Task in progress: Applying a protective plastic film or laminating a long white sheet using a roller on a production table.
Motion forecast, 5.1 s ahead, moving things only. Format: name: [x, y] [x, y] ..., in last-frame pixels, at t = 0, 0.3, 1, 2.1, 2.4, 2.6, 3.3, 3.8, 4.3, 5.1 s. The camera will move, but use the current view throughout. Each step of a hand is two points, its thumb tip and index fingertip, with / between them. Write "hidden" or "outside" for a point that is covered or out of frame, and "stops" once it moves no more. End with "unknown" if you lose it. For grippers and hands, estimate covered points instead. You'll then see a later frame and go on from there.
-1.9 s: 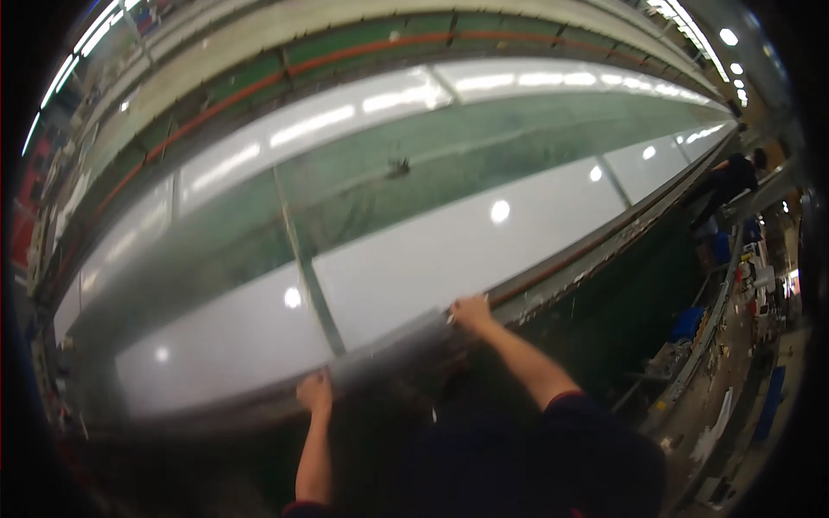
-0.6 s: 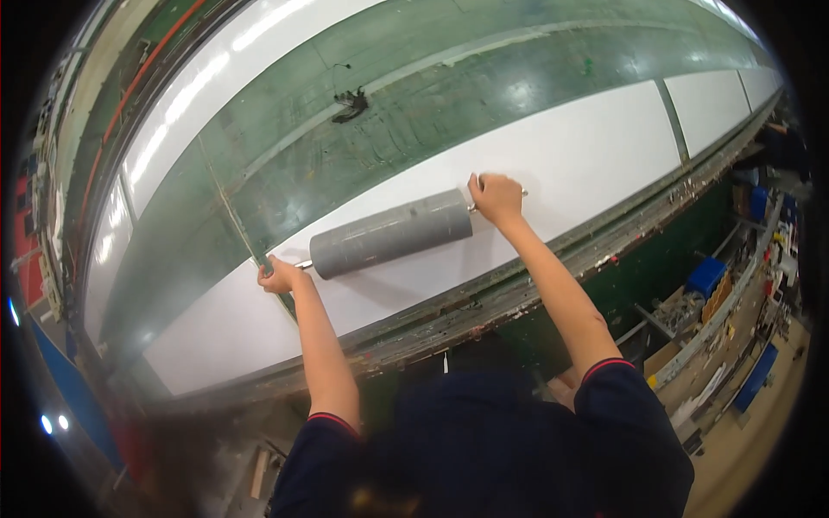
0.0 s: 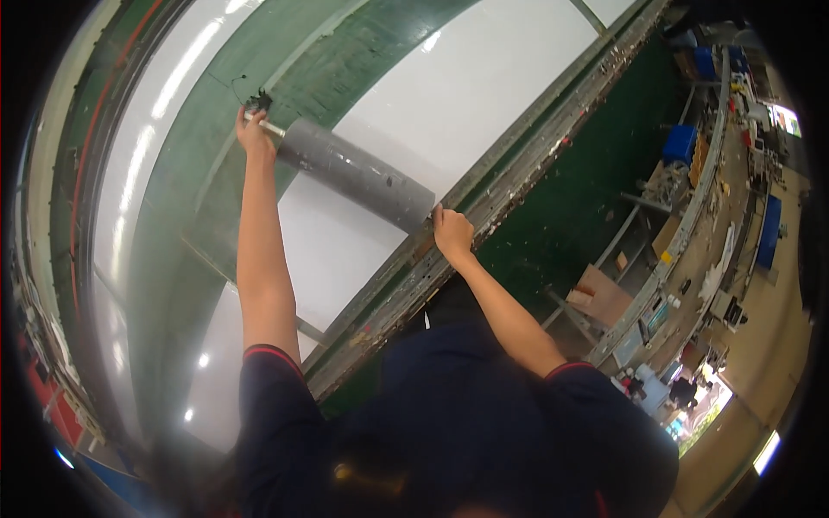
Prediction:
grey roller with metal axle: [356, 175] [365, 163] [402, 121] [516, 20] outside outside outside outside outside outside
left hand: [264, 112]/[243, 105] [290, 102]/[271, 89] [448, 75]/[431, 49] [531, 7]/outside outside outside outside outside outside outside
right hand: [436, 205]/[439, 222] [439, 205]/[438, 223] [520, 143]/[510, 150] [614, 190]/[607, 194] [620, 157]/[615, 160] [647, 134]/[641, 136] [653, 80]/[649, 83] [674, 83]/[671, 84] [686, 70]/[684, 70] [691, 27]/[689, 27]

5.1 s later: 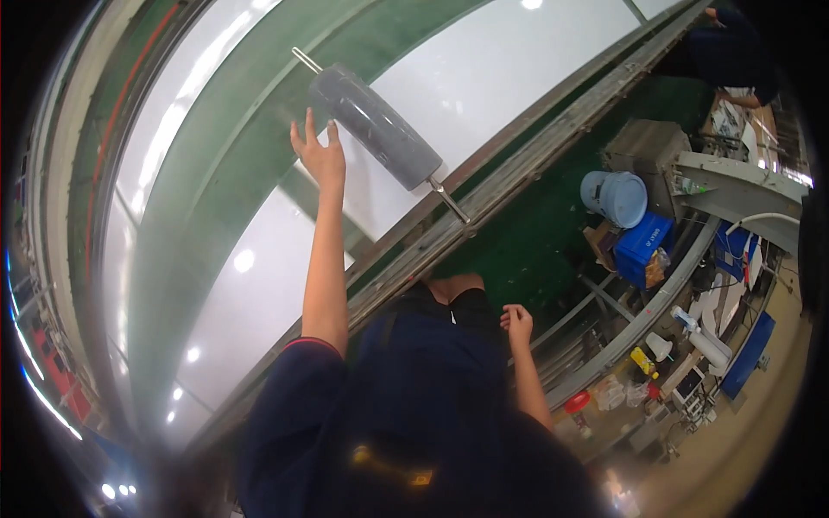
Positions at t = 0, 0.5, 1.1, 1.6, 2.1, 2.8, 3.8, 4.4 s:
grey roller with metal axle: [377, 126] [539, 23] outside outside outside hidden hidden hidden
left hand: [336, 125]/[318, 112] outside outside outside outside unknown
right hand: [511, 307]/[504, 310] [617, 224]/[611, 225] [677, 138]/[674, 139] [705, 89]/[702, 90] [725, 67]/[723, 67] [728, 53]/[726, 54] unknown

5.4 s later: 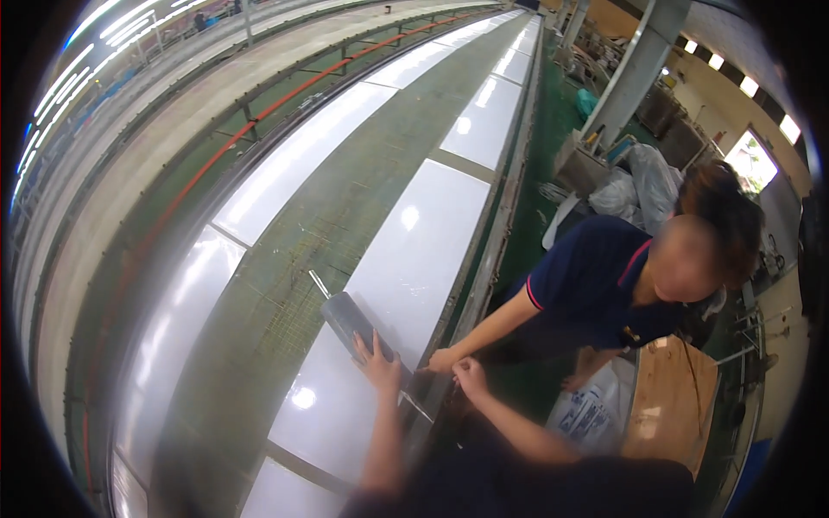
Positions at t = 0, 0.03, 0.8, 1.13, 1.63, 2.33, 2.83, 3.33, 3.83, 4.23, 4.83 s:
grey roller with metal axle: [364, 341] [365, 340] [369, 330] [368, 336] [370, 329] [373, 338] [374, 332] [370, 330] [370, 322] [371, 322] [362, 336]
left hand: [396, 353]/[375, 331] [397, 353]/[374, 332] [390, 344]/[345, 344] [392, 347]/[345, 350] [393, 335]/[348, 350] [380, 338]/[344, 359] [383, 326]/[345, 349] [381, 322]/[339, 339] [374, 316]/[332, 333] [377, 315]/[333, 334] [368, 341]/[335, 354]
right hand: [456, 363]/[455, 369] [454, 357]/[455, 363] [447, 251]/[448, 252] [455, 240]/[455, 245] [456, 383]/[461, 386] [459, 387]/[466, 388] [455, 384]/[461, 383] [446, 388]/[455, 389] [447, 382]/[452, 383] [457, 376]/[462, 374] [475, 248]/[472, 240]

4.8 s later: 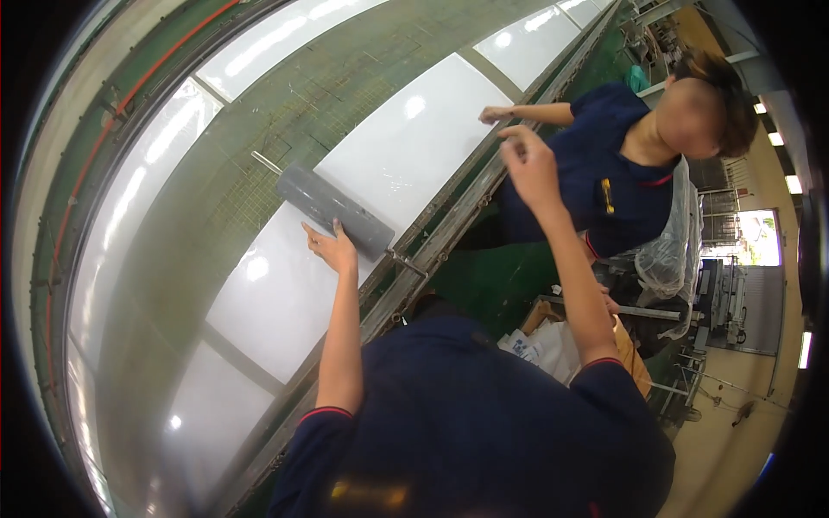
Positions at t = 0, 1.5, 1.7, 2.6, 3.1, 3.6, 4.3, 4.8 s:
grey roller with metal axle: [335, 211] [426, 115] [440, 102] [452, 106] [452, 106] [451, 117] [518, 69] [520, 54]
left hand: [340, 218]/[300, 225] [427, 103]/[384, 96] [434, 108]/[418, 82] [398, 65]/[385, 59] [220, 152]/[219, 145] [396, 111]/[364, 125] [454, 92]/[434, 75] [481, 69]/[460, 75]
right hand: [501, 152]/[499, 142] [551, 220]/[550, 211] [606, 167]/[609, 156] [547, 132]/[544, 125] [521, 172]/[515, 165] [573, 200]/[570, 197] [569, 124]/[564, 120] [569, 105]/[564, 102]

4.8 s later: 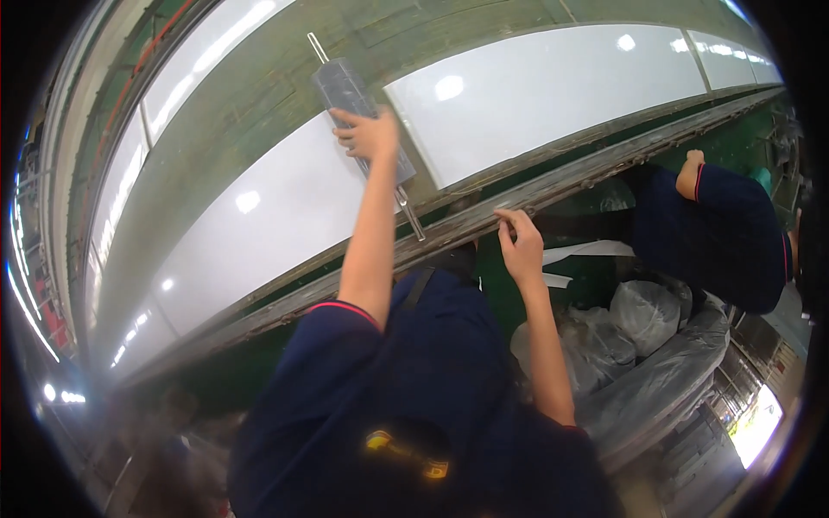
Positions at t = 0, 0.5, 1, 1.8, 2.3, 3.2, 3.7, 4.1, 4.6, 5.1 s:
grey roller with metal axle: [364, 123] [517, 48] [645, 41] [721, 38] [732, 41] hidden hidden hidden hidden hidden
left hand: [385, 103]/[349, 111] [463, 57]/[418, 51] [644, 62]/[628, 47] [718, 60]/[716, 51] [715, 53]/[709, 38] unknown
right hand: [508, 224]/[503, 213] [628, 184]/[624, 173] [709, 166]/[707, 157] [741, 126]/[738, 121] [755, 125]/[753, 121] [769, 110]/[767, 107] [776, 116]/[775, 114] [776, 109]/[775, 108] [774, 107]/[771, 104] [768, 105]/[767, 106]

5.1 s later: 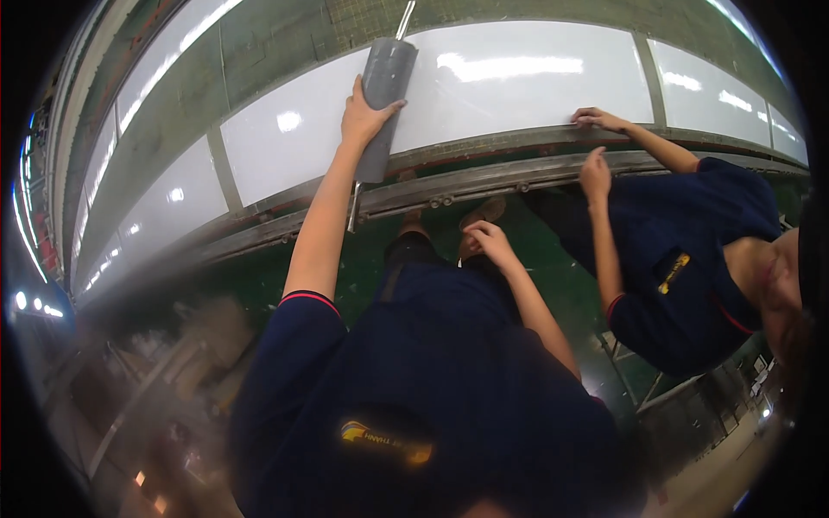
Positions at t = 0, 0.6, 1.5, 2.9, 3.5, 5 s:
grey roller with metal axle: [381, 109] [396, 115] [445, 106] [441, 103] [445, 107] [447, 126]
left hand: [401, 101]/[357, 76] [419, 105]/[364, 90] [467, 110]/[419, 105] [497, 135]/[485, 138] [497, 141]/[485, 140] [504, 157]/[493, 157]
right hand: [469, 230]/[464, 231] [407, 232]/[411, 232] [459, 221]/[467, 226] [456, 208]/[462, 212] [457, 215]/[462, 220] [465, 228]/[467, 231]

